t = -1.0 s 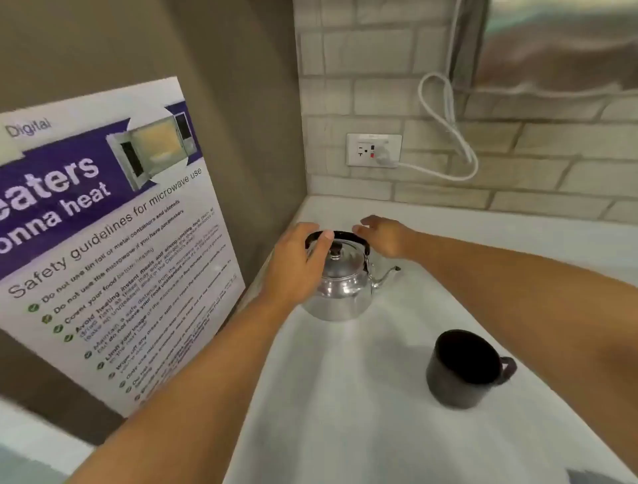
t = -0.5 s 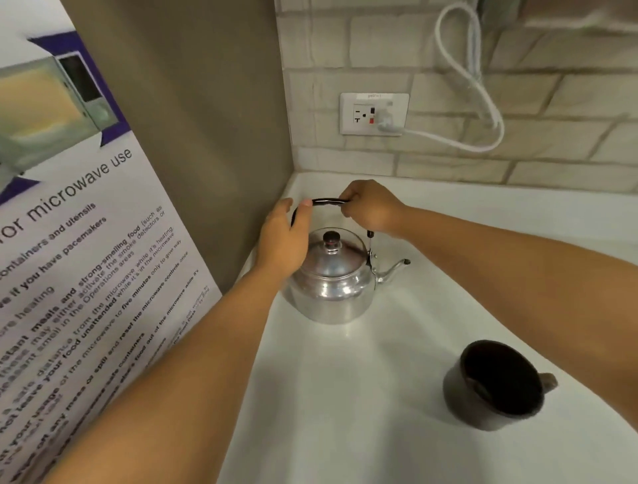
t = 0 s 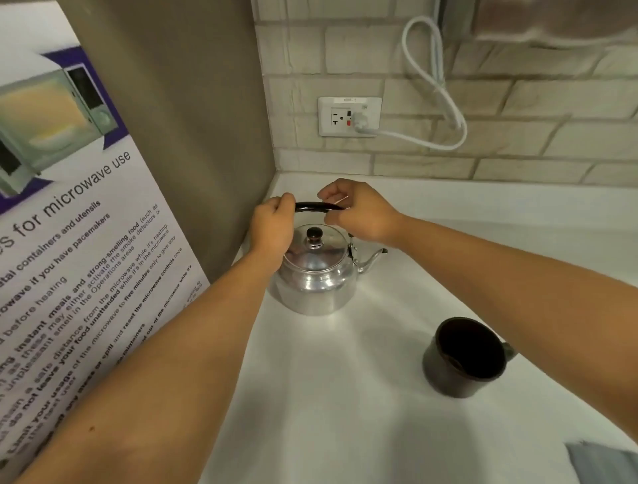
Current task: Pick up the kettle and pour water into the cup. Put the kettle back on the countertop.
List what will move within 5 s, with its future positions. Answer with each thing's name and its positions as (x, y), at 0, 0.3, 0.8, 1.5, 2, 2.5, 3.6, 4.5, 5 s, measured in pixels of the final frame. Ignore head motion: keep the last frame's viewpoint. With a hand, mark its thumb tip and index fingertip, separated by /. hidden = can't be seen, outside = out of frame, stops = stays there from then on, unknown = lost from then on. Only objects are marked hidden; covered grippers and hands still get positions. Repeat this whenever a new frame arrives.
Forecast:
silver kettle with black handle: (316, 269) (320, 269) (373, 378) (430, 403) (424, 372) (425, 367) (414, 375) (351, 312) (325, 268)
left hand: (289, 199)/(286, 218) (284, 183)/(279, 206) (325, 224)/(312, 261) (407, 234)/(392, 275) (424, 220)/(396, 250) (434, 207)/(403, 241) (392, 219)/(373, 255) (312, 193)/(306, 216) (298, 191)/(294, 208)
right hand: (325, 216)/(317, 199) (419, 222)/(409, 233) (503, 316)/(499, 347) (501, 324)/(501, 358) (500, 322)/(506, 360) (501, 323)/(503, 358) (504, 326)/(499, 358) (411, 218)/(400, 203) (344, 209)/(345, 214)

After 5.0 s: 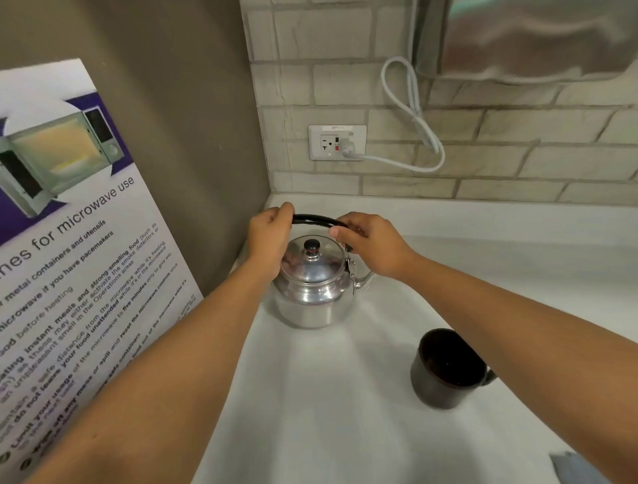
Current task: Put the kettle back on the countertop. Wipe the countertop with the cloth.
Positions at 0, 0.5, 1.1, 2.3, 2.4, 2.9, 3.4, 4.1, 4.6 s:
gray cloth: (578, 471) (578, 471) (578, 471) (578, 471) (589, 482) (488, 352) (522, 439) (345, 351) (423, 466)
left hand: (288, 210)/(284, 226) (287, 214)/(288, 230) (277, 226)/(284, 218) (356, 430)/(336, 390) (350, 452)/(328, 406) (349, 448)/(327, 402) (346, 446)/(328, 402) (283, 449)/(287, 413) (330, 472)/(319, 414)
right hand: (330, 227)/(332, 232) (328, 229)/(326, 232) (340, 227)/(336, 224) outside/(615, 410) outside/(613, 471) (490, 386)/(481, 350) outside/(518, 438) (320, 378)/(328, 340) outside/(395, 470)

